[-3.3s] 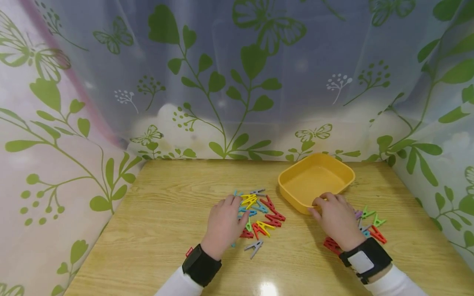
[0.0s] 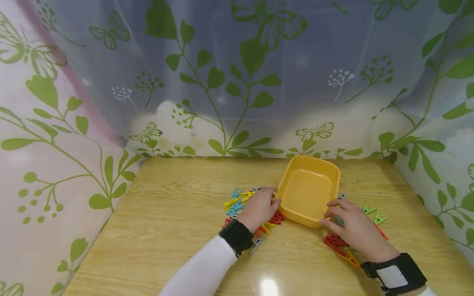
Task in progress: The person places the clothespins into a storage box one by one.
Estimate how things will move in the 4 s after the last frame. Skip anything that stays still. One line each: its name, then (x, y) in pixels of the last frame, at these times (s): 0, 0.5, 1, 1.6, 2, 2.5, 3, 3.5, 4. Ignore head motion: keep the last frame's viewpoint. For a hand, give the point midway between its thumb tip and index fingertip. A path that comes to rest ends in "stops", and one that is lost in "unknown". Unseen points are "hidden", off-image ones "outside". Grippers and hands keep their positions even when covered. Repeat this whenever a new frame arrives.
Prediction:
yellow plastic storage box: (309, 191) (309, 192) (310, 193) (309, 194) (308, 194) (309, 194) (306, 197) (300, 200) (296, 203)
left hand: (277, 192) (279, 196) (279, 199) (280, 200) (279, 201) (280, 203) (278, 211) (273, 214) (270, 217)
right hand: (319, 217) (323, 219) (325, 220) (324, 219) (327, 207) (331, 199) (329, 202) (323, 205) (320, 206)

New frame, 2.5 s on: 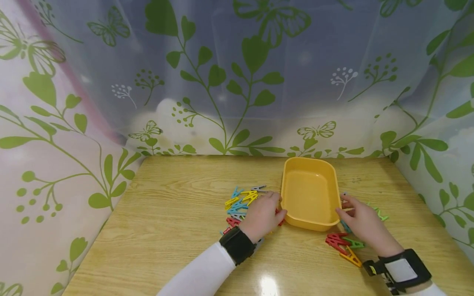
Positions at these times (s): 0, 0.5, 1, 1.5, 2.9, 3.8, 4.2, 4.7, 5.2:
yellow plastic storage box: (310, 193) (307, 196) (302, 199) (298, 202) (296, 209) stops
left hand: (281, 202) (279, 211) (275, 213) (272, 217) (270, 224) (269, 226) (269, 224) (269, 210) (269, 208)
right hand: (333, 199) (331, 202) (325, 204) (322, 205) (320, 211) stops

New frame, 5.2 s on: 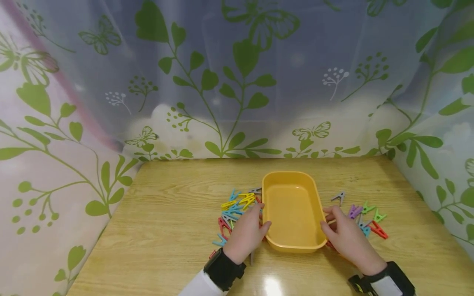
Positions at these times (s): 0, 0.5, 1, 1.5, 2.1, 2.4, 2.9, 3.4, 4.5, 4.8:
gray clothespin: (339, 197) (339, 197) (339, 197) (340, 197) (339, 197) (338, 197) (337, 198) (336, 190) (291, 233) (289, 237)
right hand: (317, 214) (320, 209) (331, 187) (334, 195) (337, 205) (336, 205) (337, 202) (338, 196) (295, 227) (294, 232)

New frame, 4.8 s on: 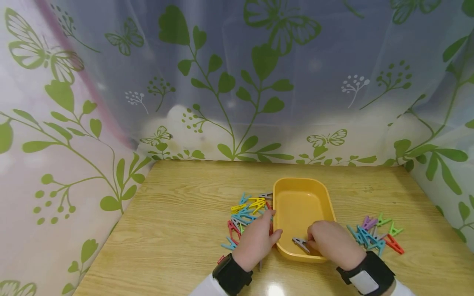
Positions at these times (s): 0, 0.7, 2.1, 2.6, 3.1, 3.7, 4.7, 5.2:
blue clothespin: (355, 234) (355, 234) hidden hidden (323, 215) hidden (315, 247) (315, 247)
right hand: (306, 239) (305, 228) (345, 222) (340, 209) (316, 216) (305, 238) (321, 222) (362, 226)

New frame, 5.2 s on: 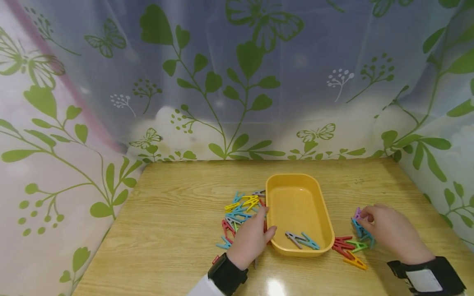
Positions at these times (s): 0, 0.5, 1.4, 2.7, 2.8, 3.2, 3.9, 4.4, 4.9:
blue clothespin: (357, 227) (358, 227) (330, 209) (286, 245) stops
right hand: (353, 218) (359, 228) (331, 211) (290, 236) (290, 236) (300, 216) (361, 206) (361, 209) (361, 203)

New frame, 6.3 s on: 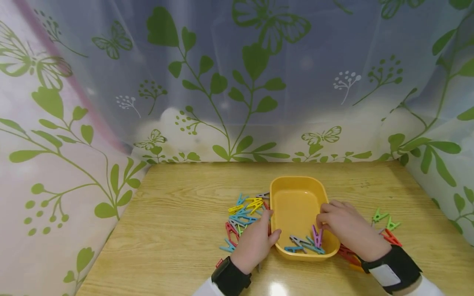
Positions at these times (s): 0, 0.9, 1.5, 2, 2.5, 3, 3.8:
green clothespin: (380, 216) (380, 216) (380, 216) (380, 216) (378, 215) (377, 214) (343, 197)
right hand: (316, 225) (316, 227) (328, 210) (367, 205) (377, 214) (378, 213) (344, 201)

